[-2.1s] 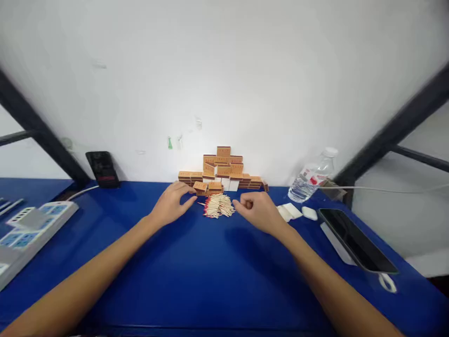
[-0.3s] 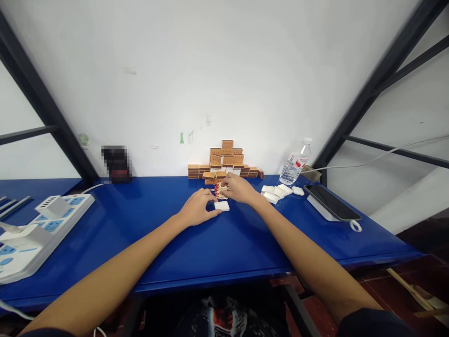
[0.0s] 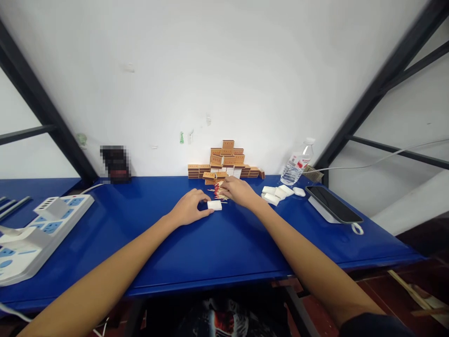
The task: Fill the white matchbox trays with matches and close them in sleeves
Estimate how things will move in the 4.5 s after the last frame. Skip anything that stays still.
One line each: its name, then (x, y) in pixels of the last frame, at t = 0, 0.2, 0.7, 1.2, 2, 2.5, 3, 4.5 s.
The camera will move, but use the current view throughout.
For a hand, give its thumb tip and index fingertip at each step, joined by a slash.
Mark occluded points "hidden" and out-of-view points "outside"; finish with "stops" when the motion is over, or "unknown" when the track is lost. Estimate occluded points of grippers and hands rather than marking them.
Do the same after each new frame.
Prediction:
bunch of red-tipped matches: hidden hidden (224, 189) (226, 188) (216, 202) (216, 205) (217, 207) (218, 208)
left hand: (213, 211)/(212, 204) (211, 209)/(210, 203) (211, 210)/(210, 204) (212, 209)/(211, 204) (215, 211)/(215, 196) (216, 212)/(215, 199) (216, 213)/(216, 201) (217, 216)/(218, 201)
right hand: (221, 192)/(224, 192) (222, 191)/(225, 191) (226, 190)/(227, 188) (227, 191)/(228, 192) (217, 206)/(215, 204) (219, 208)/(219, 209) stops

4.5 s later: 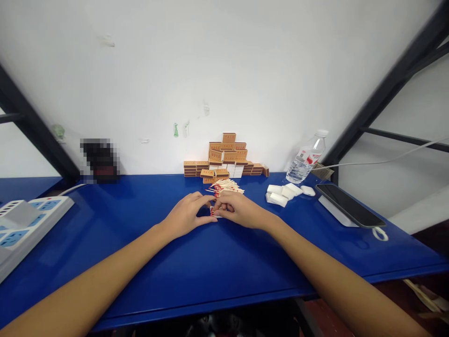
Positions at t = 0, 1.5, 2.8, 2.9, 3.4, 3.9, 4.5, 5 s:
small bunch of red-tipped matches: hidden hidden hidden hidden hidden (226, 198) (228, 199) (236, 192)
right hand: (216, 212)/(216, 214) (216, 208)/(219, 211) (229, 201)/(232, 201) (225, 201)/(230, 201) (228, 201)/(229, 199) (227, 202)/(232, 203) (229, 200)/(235, 202) (236, 192)/(241, 194)

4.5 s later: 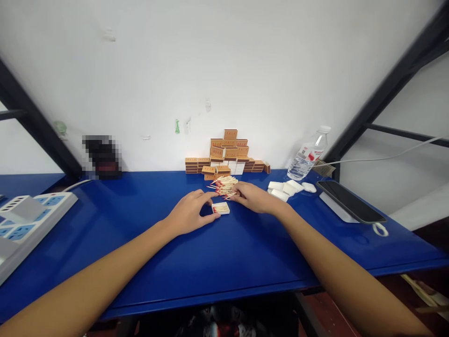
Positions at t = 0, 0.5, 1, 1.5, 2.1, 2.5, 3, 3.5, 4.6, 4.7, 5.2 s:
small bunch of red-tipped matches: (229, 195) (237, 188) (220, 203) (221, 204) (220, 204) (220, 204) (220, 204) (220, 206) hidden hidden hidden
right hand: (230, 196)/(236, 198) (237, 188)/(242, 191) (221, 202)/(225, 205) (229, 203)/(233, 204) (227, 205)/(228, 206) (228, 205)/(229, 207) (227, 205)/(229, 207) (225, 204)/(226, 207) (225, 202)/(227, 205) (225, 201)/(227, 204) (223, 205)/(227, 209)

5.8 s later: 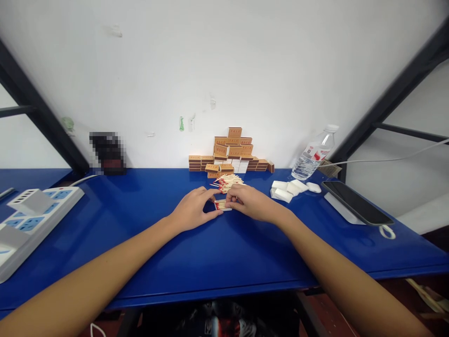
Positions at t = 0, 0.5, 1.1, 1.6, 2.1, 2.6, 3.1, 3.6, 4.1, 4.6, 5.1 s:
pinch of red-tipped matches: hidden hidden hidden hidden (236, 198) (225, 203) hidden hidden hidden hidden hidden
pinch of red-tipped matches: hidden hidden hidden hidden hidden hidden hidden hidden (234, 196) (239, 195) (225, 202)
left hand: (221, 212)/(223, 195) (222, 214)/(224, 195) (224, 215)/(227, 186) (223, 213)/(225, 187) (223, 213)/(224, 196) stops
right hand: (228, 205)/(229, 206) (225, 202)/(225, 203) (222, 203)/(222, 205) (232, 192)/(232, 195) (239, 198)/(242, 201) (233, 201)/(235, 204) (239, 191)/(239, 194) (238, 193)/(231, 193) (240, 196)/(236, 196) (246, 193)/(245, 197) (230, 201)/(230, 203)

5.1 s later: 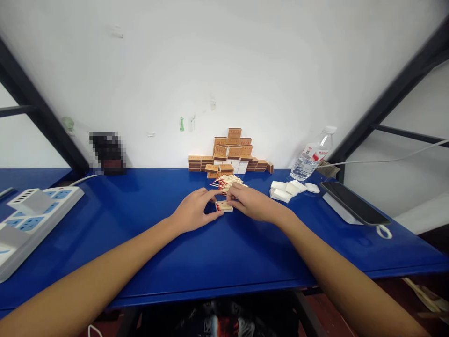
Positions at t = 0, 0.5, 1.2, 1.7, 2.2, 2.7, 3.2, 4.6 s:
pinch of red-tipped matches: hidden hidden hidden hidden (237, 197) (224, 202) (225, 203) hidden
right hand: (230, 202)/(230, 203) (230, 201)/(230, 203) (233, 199)/(237, 202) (233, 194)/(234, 197) (242, 196)/(244, 199) (226, 203)/(228, 204) (231, 203)/(231, 205) (234, 194)/(236, 198)

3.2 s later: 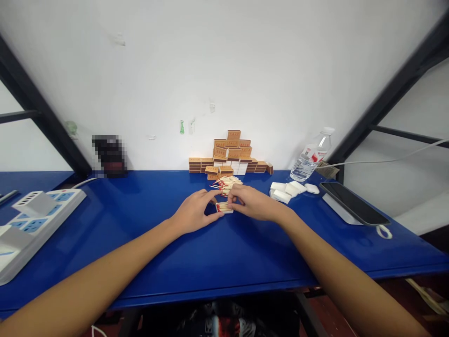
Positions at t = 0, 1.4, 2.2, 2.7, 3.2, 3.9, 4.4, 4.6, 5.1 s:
pinch of red-tipped matches: hidden (231, 196) (232, 195) (223, 204) (222, 206) hidden hidden hidden hidden
right hand: (230, 205)/(231, 206) (234, 196)/(236, 199) (237, 194)/(237, 196) (228, 204)/(229, 207) (223, 205)/(215, 209) (227, 201)/(215, 205) (230, 200)/(219, 202) (241, 184)/(235, 185) (277, 162)/(276, 165)

